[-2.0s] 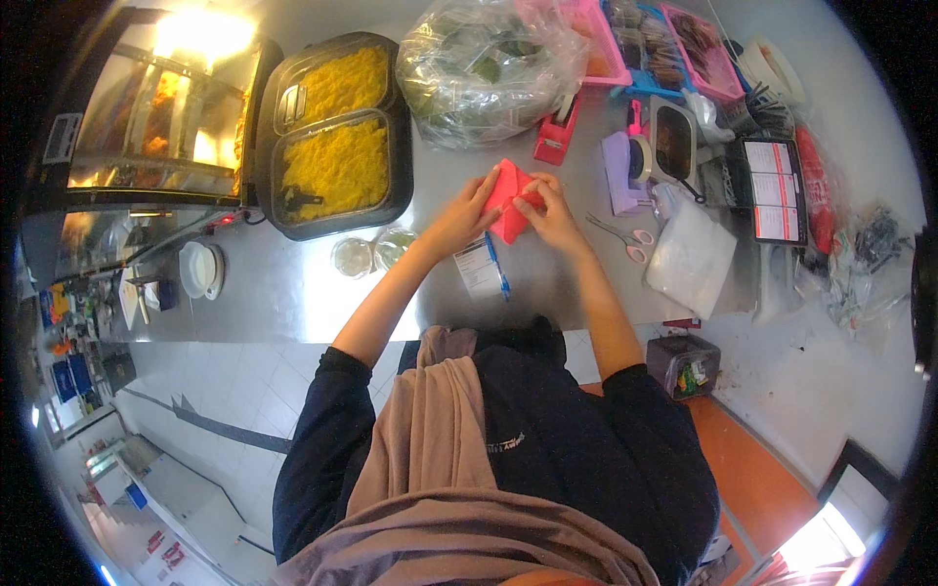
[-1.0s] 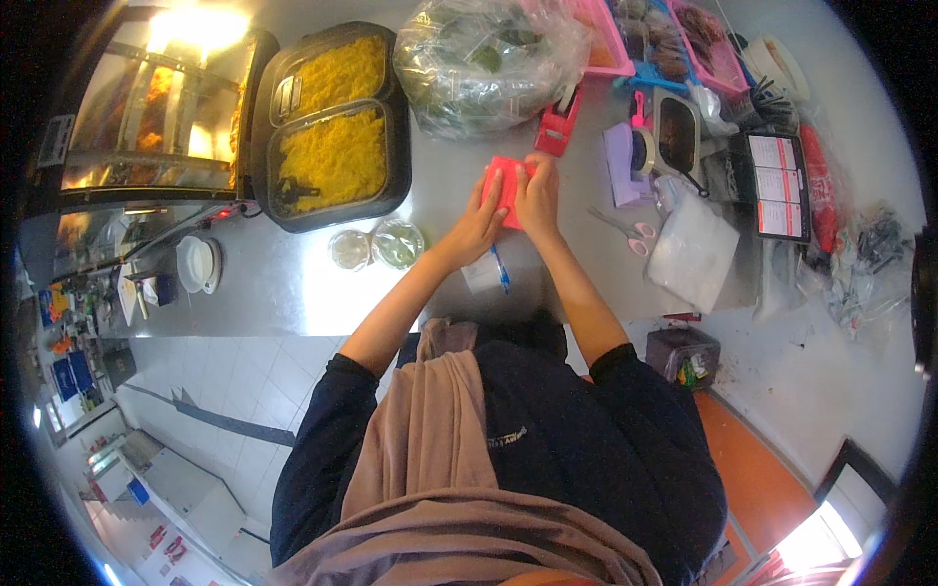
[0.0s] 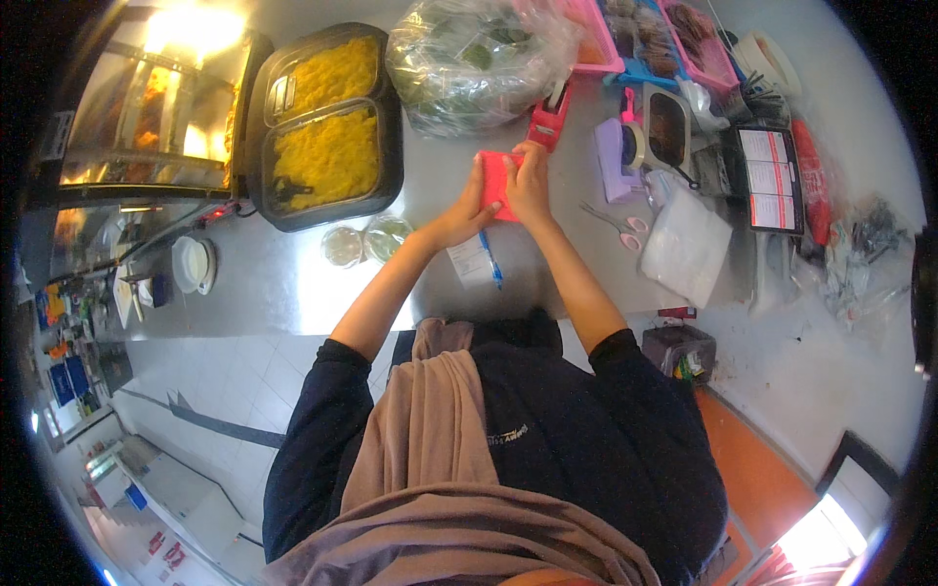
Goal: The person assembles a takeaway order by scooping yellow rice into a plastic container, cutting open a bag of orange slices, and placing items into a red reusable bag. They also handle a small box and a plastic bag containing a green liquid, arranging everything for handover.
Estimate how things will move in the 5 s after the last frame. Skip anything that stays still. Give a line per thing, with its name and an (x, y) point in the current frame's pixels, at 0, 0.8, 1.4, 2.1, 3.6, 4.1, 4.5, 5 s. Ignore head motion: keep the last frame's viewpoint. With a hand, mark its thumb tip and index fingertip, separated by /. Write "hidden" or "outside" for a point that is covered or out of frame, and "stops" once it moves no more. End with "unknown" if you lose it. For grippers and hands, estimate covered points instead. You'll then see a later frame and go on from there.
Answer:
white order receipt: (471, 261) (471, 261) (471, 261) (492, 194) (502, 199) (498, 208) (508, 198) (508, 198)
left hand: (499, 206)/(476, 156) (489, 244)/(457, 208) (469, 266)/(454, 245) (478, 219)/(485, 180) (479, 214)/(485, 168) (486, 211)/(477, 157) (487, 210)/(481, 182) (384, 202)/(403, 177)
right hand: (506, 160)/(518, 150) (559, 152)/(565, 150) (547, 145)/(540, 148) (551, 123)/(574, 116) (529, 177)/(534, 161) (477, 180)/(502, 160) (541, 197)/(565, 180) (536, 192)/(549, 159)

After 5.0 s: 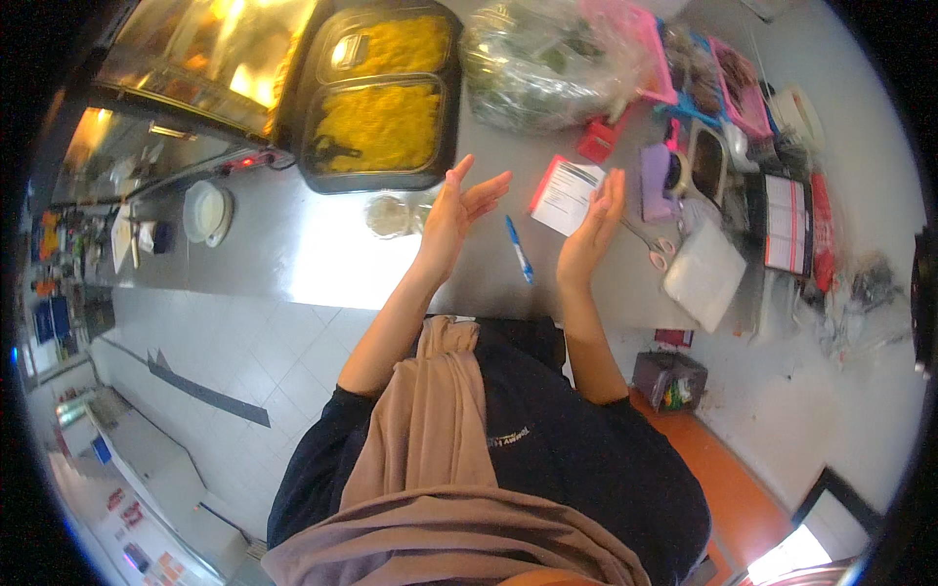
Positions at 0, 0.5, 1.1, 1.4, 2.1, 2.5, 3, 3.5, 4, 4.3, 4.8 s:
white order receipt: hidden (143, 243) (143, 243) (150, 252) (218, 282) (256, 256) (287, 230) (246, 207) (227, 172) (230, 168) (140, 261)
open takeaway meal box: (152, 236) (152, 236) (159, 228) (167, 236) (237, 272) (280, 250) (310, 221) (262, 222) stops
left hand: (457, 177)/(470, 158) (230, 262)/(203, 248) (228, 325)/(222, 328) (199, 313)/(197, 314) (212, 295)/(213, 297) (300, 263)/(282, 254) (296, 235)/(279, 226) (270, 215)/(318, 215) (325, 189)/(305, 165) (292, 225)/(286, 176) (253, 202)/(270, 214)
right hand: (604, 199)/(613, 172) (230, 209)/(233, 197) (169, 221)/(190, 214) (188, 233)/(205, 223) (275, 279)/(284, 267) (339, 253)/(349, 237) (335, 229)/(339, 218) (334, 237)/(335, 236) (529, 59)/(539, 43) (535, 66)/(546, 55) (585, 55)/(601, 46)

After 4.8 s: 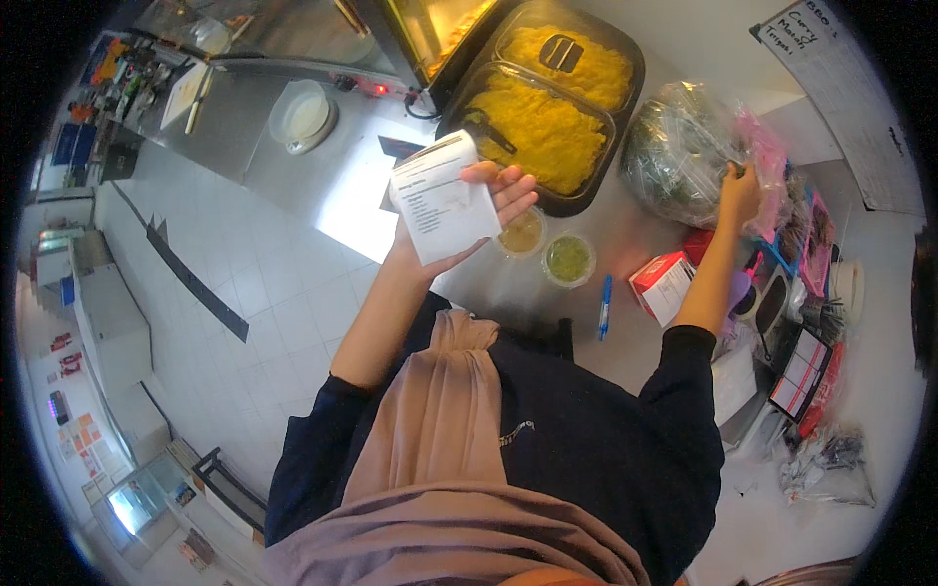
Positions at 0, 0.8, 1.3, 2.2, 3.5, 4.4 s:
white order receipt: (444, 198) (403, 225) (417, 213) (413, 201) (462, 163) (438, 172)
dark transparent tray lid: (544, 105) (544, 105) (544, 105) (549, 64) outside outside
black serving spoon: (487, 129) (487, 129) (487, 129) (487, 129) (508, 104) (524, 121)
green leaf garnish: (734, 171) (553, 169) (385, 196) stops
left hand: (443, 155)/(460, 181) (405, 186)/(439, 201) (424, 174)/(471, 181) (366, 170)/(444, 155) (452, 150)/(463, 143) (427, 158)/(446, 149)
right hand: (728, 169)/(743, 168) (491, 198)/(483, 189) (615, 171)/(604, 182) (671, 128)/(651, 108) (513, 122)/(524, 105) (533, 113)/(532, 121)

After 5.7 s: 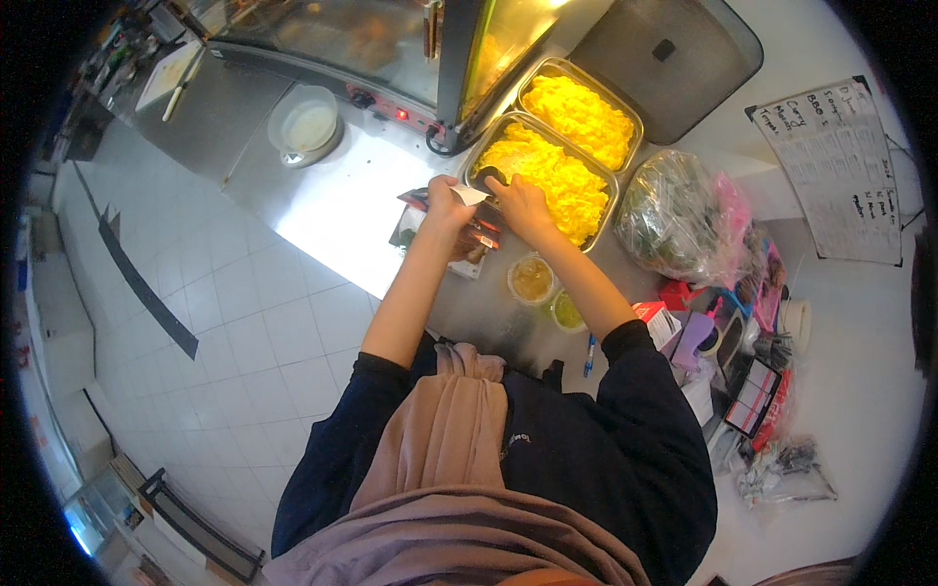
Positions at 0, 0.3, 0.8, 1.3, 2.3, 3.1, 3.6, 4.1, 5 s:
white order receipt: (469, 193) (467, 196) (466, 190) (425, 222) (369, 212) (575, 253) (662, 299) (597, 283) (607, 312)
black serving spoon: (490, 177) (494, 170) (497, 173) (562, 189) (485, 257) (505, 179) stops
left hand: (456, 175)/(465, 174) (454, 177)/(465, 175) (457, 169)/(466, 168) (430, 234)/(457, 210) (378, 227)/(384, 215) (614, 258)/(623, 246) (707, 281)/(712, 293) (640, 276)/(636, 272) (637, 307)/(656, 276)
right hand: (507, 194)/(494, 172) (501, 185)/(502, 166) (510, 172)/(510, 177) (575, 195)/(569, 208) (502, 270)/(491, 255) (613, 298)/(637, 293) (661, 354)/(683, 355) (746, 281)/(749, 278) (686, 332)/(686, 331)

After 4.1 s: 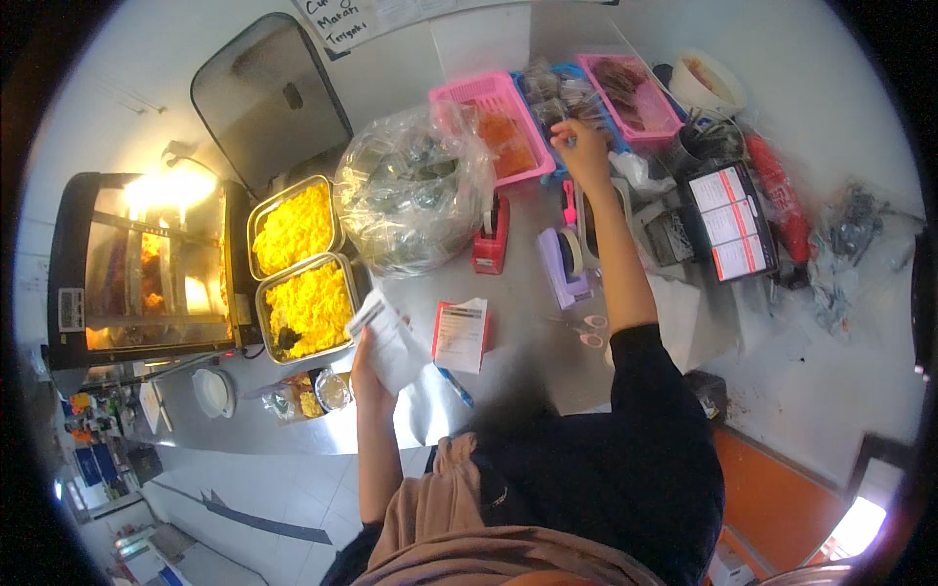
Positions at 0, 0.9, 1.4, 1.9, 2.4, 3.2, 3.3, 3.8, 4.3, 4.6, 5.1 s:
white order receipt: (390, 341) (442, 339) (405, 323) stops
pink-handled scissors: (589, 330) (589, 330) (570, 326) (594, 355) (552, 229) (606, 226) (613, 243) (616, 326) (602, 384) (596, 414) (602, 434)
orange sauce packet: (501, 142) (501, 142) (505, 134) (490, 130) (493, 186) (488, 166) (496, 172) (527, 235) (515, 280) (534, 323) (551, 330)
strip of orange sauce packets: (509, 155) (509, 155) (509, 155) (505, 156) (523, 170) (486, 232) (494, 258) (484, 328) (469, 376) (471, 396) (486, 368)
left hand: (364, 332)/(382, 316) (434, 325)/(408, 292) (518, 167)/(519, 150) (488, 148)/(484, 139) (479, 205)/(459, 201) (457, 171)/(466, 155) (462, 165)/(475, 150) (476, 231)/(493, 205) (454, 282)/(470, 246) (485, 312)/(499, 289) (496, 334)/(508, 266)
right hand: (548, 144)/(550, 135) (548, 264)/(550, 262) (577, 342)/(581, 330) (599, 368)/(592, 350) (550, 224)/(539, 240) (622, 266)/(610, 220) (632, 275)/(611, 229) (646, 351)/(609, 301) (644, 404)/(609, 344) (635, 417)/(601, 379) (608, 438)/(588, 407)

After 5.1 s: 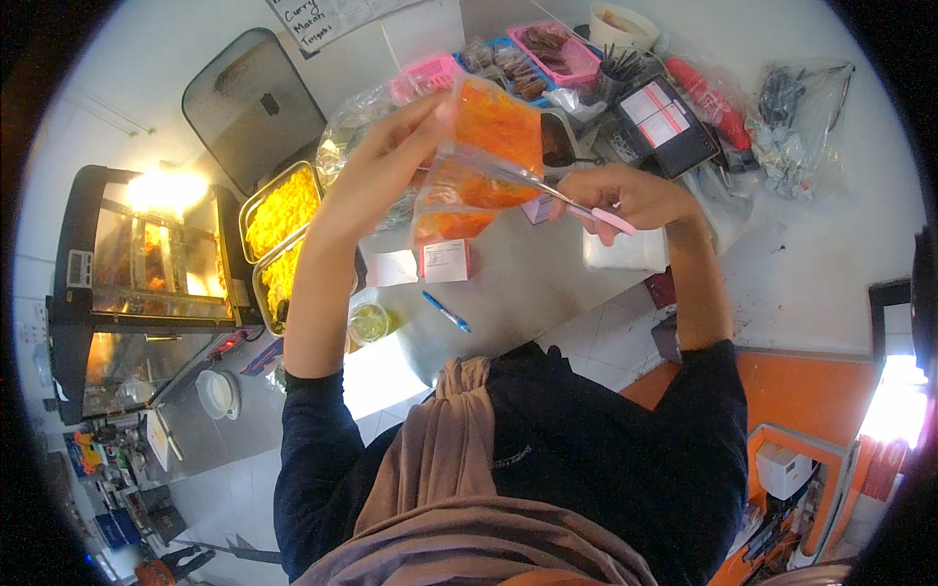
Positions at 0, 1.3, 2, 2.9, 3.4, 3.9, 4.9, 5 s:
white order receipt: (391, 268) (391, 268) (391, 268) (391, 268) (514, 270) (434, 328) stops
blue pen: (446, 311) (446, 311) (446, 311) (446, 311) (446, 311) (446, 311) (459, 332) (446, 333)
pink-handled scissors: (564, 199) (543, 196) (534, 178) (550, 269) (544, 268) (536, 266) stops
orange sauce packet: (494, 129) (528, 132) (517, 131) (374, 142) (285, 380) (294, 365) stops
strip of orange sauce packets: (459, 205) (497, 212) (507, 209) (458, 103) (458, 103) (458, 103) hidden hidden
left hand: (451, 123)/(454, 102) (493, 194)/(518, 122) (491, 185)/(507, 127) (381, 162)/(362, 143) (276, 389)/(271, 383) (430, 372)/(422, 359) (460, 354)/(443, 327) (461, 357)/(446, 332)
right hand: (583, 234)/(555, 216) (552, 231)/(538, 199) (547, 215)/(544, 194) (554, 272)/(552, 267) (516, 253)/(506, 248) (474, 346)/(456, 336) (468, 337)/(462, 328) (454, 339)/(451, 331)

